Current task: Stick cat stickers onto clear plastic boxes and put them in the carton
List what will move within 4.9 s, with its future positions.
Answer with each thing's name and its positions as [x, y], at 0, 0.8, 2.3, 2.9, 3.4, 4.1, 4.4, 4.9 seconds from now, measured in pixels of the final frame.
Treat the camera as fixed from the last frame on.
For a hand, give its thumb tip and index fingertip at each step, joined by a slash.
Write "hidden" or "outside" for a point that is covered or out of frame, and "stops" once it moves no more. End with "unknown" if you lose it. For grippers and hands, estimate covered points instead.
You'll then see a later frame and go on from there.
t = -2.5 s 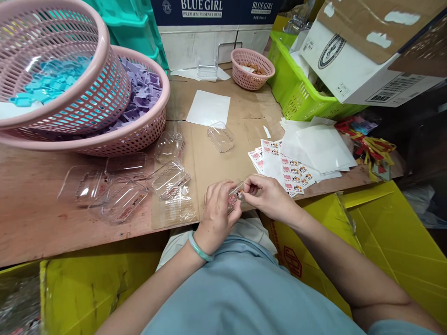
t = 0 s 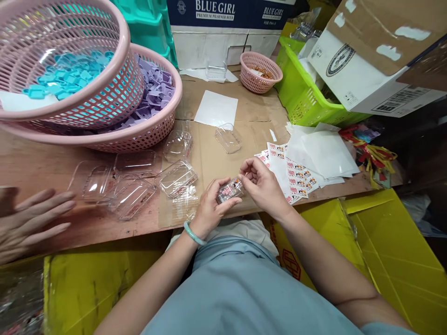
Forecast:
clear plastic box with cat sticker: [230, 191] [236, 191] [237, 195] [237, 194] [236, 195] [236, 196] [238, 194] [241, 194]
left hand: [239, 199]/[230, 180] [239, 203]/[231, 181] [244, 207]/[235, 182] [245, 208]/[234, 183] [245, 208]/[234, 183] [234, 195]/[233, 184] stops
right hand: [241, 176]/[242, 173] [253, 171]/[251, 168] [245, 188]/[252, 184] [244, 188]/[248, 185] [243, 188]/[247, 185] [246, 187]/[244, 187] [248, 186]/[246, 186] [258, 179]/[264, 168]

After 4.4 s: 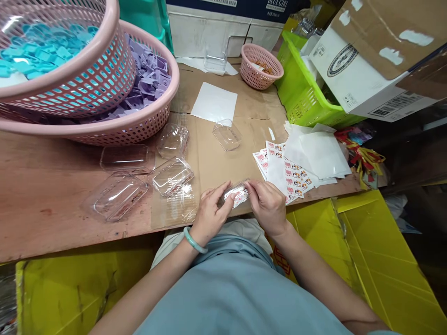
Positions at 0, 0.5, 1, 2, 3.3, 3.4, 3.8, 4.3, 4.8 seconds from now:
left hand: [233, 196]/[232, 183] [233, 196]/[231, 184] [232, 199]/[231, 186] [244, 205]/[237, 184] [246, 209]/[243, 186] [246, 210]/[243, 186] [246, 210]/[244, 186] [245, 209]/[242, 185] [242, 207]/[240, 184]
right hand: [248, 187]/[245, 186] [258, 179]/[264, 168] [256, 177]/[244, 183] [253, 196]/[254, 197] [259, 199]/[261, 204] [259, 201]/[263, 204] [259, 199]/[260, 196] [254, 199]/[251, 187] [247, 194]/[238, 181]

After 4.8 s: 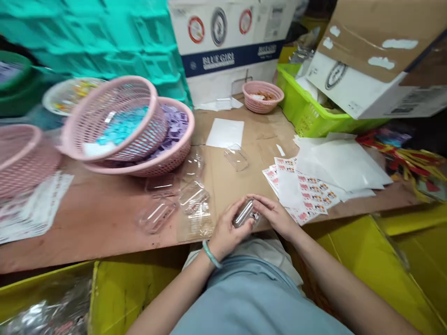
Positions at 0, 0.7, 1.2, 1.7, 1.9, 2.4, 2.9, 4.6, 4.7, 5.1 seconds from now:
clear plastic box with cat sticker: [245, 213] [219, 193] [219, 193] [219, 193] [219, 193] [219, 193] [219, 193] [218, 195] [215, 196] [212, 189]
clear plastic box: [237, 157] [237, 157] [239, 148] [241, 141] [240, 136] [202, 165] [202, 165] [226, 182] [223, 190] [218, 183]
clear plastic box: [223, 103] [223, 103] [223, 103] [220, 99] [224, 92] [96, 192] [78, 201] stops
clear plastic box with cat sticker: [156, 215] [156, 215] [156, 215] [156, 215] [156, 215] [156, 215] [156, 215] [123, 220] [156, 196] [165, 191]
left hand: [250, 222]/[246, 200] [222, 175]/[217, 161] [229, 148]/[217, 140] [244, 150]/[236, 128] [248, 148]/[237, 127] [101, 209]/[35, 226] [74, 213]/[15, 217] [125, 223]/[125, 213] [143, 208]/[147, 199] [158, 199]/[166, 192]
right hand: [252, 208]/[246, 197] [229, 176]/[236, 156] [237, 134]/[229, 137] [218, 94]/[221, 90] [223, 97]/[228, 88] [113, 208]/[88, 179] [127, 210]/[101, 197] [226, 191]/[226, 171] [223, 205]/[227, 172] [216, 197]/[228, 166]

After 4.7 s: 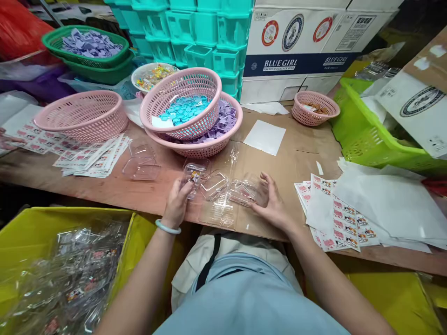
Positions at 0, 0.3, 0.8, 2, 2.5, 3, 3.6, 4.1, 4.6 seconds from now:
clear plastic box with cat sticker: [242, 194] [241, 187] [173, 201] hidden hidden hidden hidden hidden hidden
clear plastic box: [259, 190] [256, 182] [139, 210] hidden hidden hidden hidden hidden hidden
clear plastic box with cat sticker: [193, 177] [202, 175] [106, 207] [159, 186] hidden hidden hidden hidden hidden
clear plastic box with cat sticker: [214, 185] [214, 185] [178, 187] hidden hidden hidden hidden hidden hidden
left hand: [187, 184]/[188, 177] [199, 180]/[205, 177] [54, 261]/[74, 238] [144, 200]/[124, 187] unknown
right hand: [250, 204]/[262, 175] [246, 195]/[264, 169] [163, 227]/[172, 176] [145, 218]/[150, 190] outside/[110, 321] [263, 247]/[262, 240] outside outside outside

